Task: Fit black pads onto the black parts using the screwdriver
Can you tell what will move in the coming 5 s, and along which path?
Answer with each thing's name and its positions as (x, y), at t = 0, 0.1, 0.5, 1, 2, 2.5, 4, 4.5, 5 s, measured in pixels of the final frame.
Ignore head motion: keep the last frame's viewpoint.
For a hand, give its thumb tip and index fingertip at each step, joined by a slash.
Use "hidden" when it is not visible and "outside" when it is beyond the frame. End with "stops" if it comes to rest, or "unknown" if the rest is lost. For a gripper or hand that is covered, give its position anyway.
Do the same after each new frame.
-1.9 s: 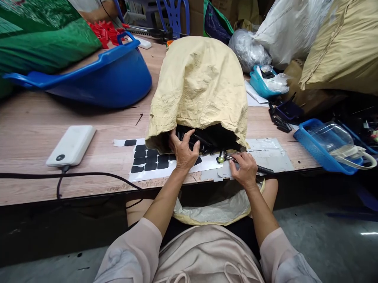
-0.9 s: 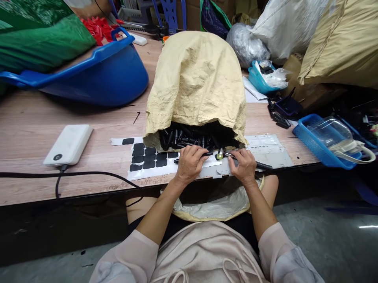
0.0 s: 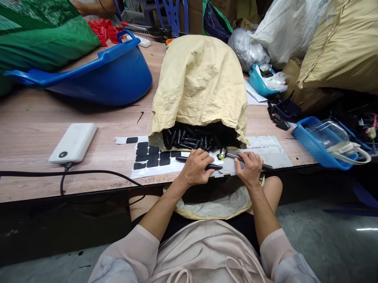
small mallet with yellow-green head: (245, 160) (245, 159) (249, 171) (240, 176) (235, 187) (233, 192) (231, 185) (232, 186) (229, 185)
right hand: (236, 157)/(237, 153) (237, 157)/(237, 155) (242, 166)/(241, 165) (237, 175)/(233, 166) unknown

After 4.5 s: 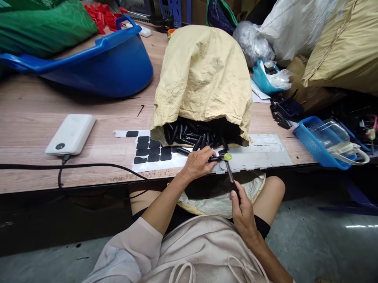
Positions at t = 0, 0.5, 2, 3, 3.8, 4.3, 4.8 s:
small mallet with yellow-green head: (233, 183) (230, 182) (246, 173) (233, 180) (229, 182) (245, 174) (243, 173)
long black plastic part: (186, 153) (186, 153) (185, 156) (212, 158) (209, 158) (213, 157) (217, 175)
left hand: (215, 161)/(215, 157) (215, 161)/(214, 157) (183, 157)/(182, 154) (213, 160)/(213, 157) (213, 160)/(214, 158) (214, 160)/(214, 155) (216, 177)/(218, 172)
right hand: (234, 192)/(233, 180) (232, 191)/(230, 179) (244, 181)/(246, 169) (235, 192)/(234, 175) (231, 192)/(230, 176) (245, 184)/(245, 171) (243, 181)/(243, 169)

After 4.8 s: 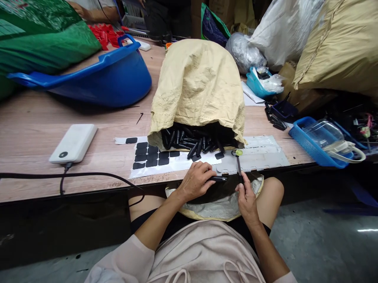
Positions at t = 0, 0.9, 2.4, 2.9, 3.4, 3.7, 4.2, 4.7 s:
small mallet with yellow-green head: (240, 175) (239, 175) (230, 182) (240, 175) stops
long black plastic part: hidden hidden hidden hidden (191, 150) (190, 150) (208, 159) (210, 160)
left hand: (213, 180)/(215, 175) (215, 160)/(217, 156) (213, 163)/(213, 159) (212, 166)/(213, 163) (216, 182)/(217, 172) (188, 153)/(185, 150) (206, 160)/(204, 158) (211, 163)/(210, 160)
right hand: (241, 184)/(241, 172) (240, 184)/(240, 171) (232, 192)/(231, 177) (241, 184)/(240, 171) stops

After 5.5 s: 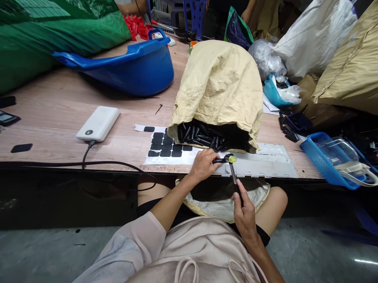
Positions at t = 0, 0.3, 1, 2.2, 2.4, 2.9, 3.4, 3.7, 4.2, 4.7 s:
small mallet with yellow-green head: (236, 184) (230, 185) (242, 178) (242, 177) (242, 178) (242, 177) (232, 182) (229, 183) (229, 183) (245, 178)
long black plastic part: (217, 161) (215, 161) (222, 172) hidden hidden hidden hidden hidden hidden hidden
long black plastic part: hidden hidden (211, 146) (210, 146) (214, 154) (217, 161) stops
left hand: (219, 164)/(219, 161) (218, 163)/(219, 161) (222, 174)/(221, 172) (211, 150)/(207, 150) (215, 157)/(213, 154) (217, 164)/(217, 160) stops
right hand: (235, 194)/(236, 179) (231, 194)/(231, 179) (242, 188)/(243, 173) (242, 188)/(242, 173) (242, 188)/(242, 173) (241, 187)/(244, 173) (232, 195)/(233, 179) (230, 195)/(230, 179) (228, 195)/(228, 179) (243, 187)/(245, 175)

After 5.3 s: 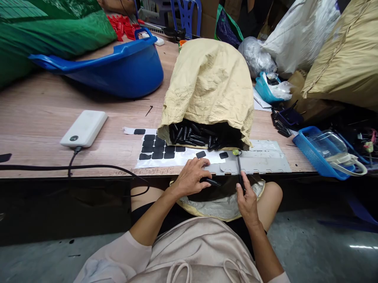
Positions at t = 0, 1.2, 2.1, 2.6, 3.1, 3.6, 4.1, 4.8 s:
small mallet with yellow-green head: (240, 175) (239, 175) (240, 176) (235, 179) (228, 180) (241, 177) (245, 173) (244, 173)
long black plastic part: hidden (181, 138) (211, 159) (213, 158) (212, 158) (213, 158) (213, 166) hidden
left hand: (209, 185)/(210, 180) (184, 139)/(182, 139) (213, 161)/(213, 157) (213, 160)/(214, 156) (213, 160)/(214, 156) (213, 160)/(213, 157) (215, 168)/(215, 164) (214, 189)/(214, 183)
right hand: (239, 184)/(241, 170) (238, 184)/(240, 170) (240, 184)/(241, 171) (235, 190)/(235, 175) (230, 190)/(229, 176) (241, 185)/(241, 172) (245, 180)/(245, 170) (244, 180)/(245, 170)

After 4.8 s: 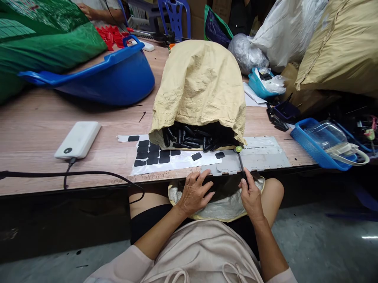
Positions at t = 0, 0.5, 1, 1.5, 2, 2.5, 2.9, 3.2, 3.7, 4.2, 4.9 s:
small mallet with yellow-green head: (243, 171) (243, 172) (243, 172) (243, 172) (232, 177) (228, 178) (235, 174) (240, 172) stops
long black plastic part: hidden hidden (201, 138) (209, 158) (208, 158) (208, 157) (208, 158) (208, 159) (211, 181) hidden hidden
long black plastic part: hidden hidden hidden hidden hidden hidden hidden hidden hidden (202, 144) (200, 152)
left hand: (213, 190)/(212, 184) (200, 139)/(203, 131) (202, 141)/(204, 136) (210, 160)/(210, 156) (209, 160)/(210, 156) (209, 160)/(210, 156) (209, 160)/(210, 156) (210, 161)/(210, 158) (212, 184)/(213, 179) (206, 144)/(201, 142) (199, 156)/(198, 152)
right hand: (243, 179)/(243, 168) (243, 179)/(243, 168) (243, 180)/(242, 168) (243, 179)/(243, 168) (234, 187)/(232, 172) (230, 188)/(228, 173) (237, 183)/(236, 170) (242, 180)/(241, 168) stops

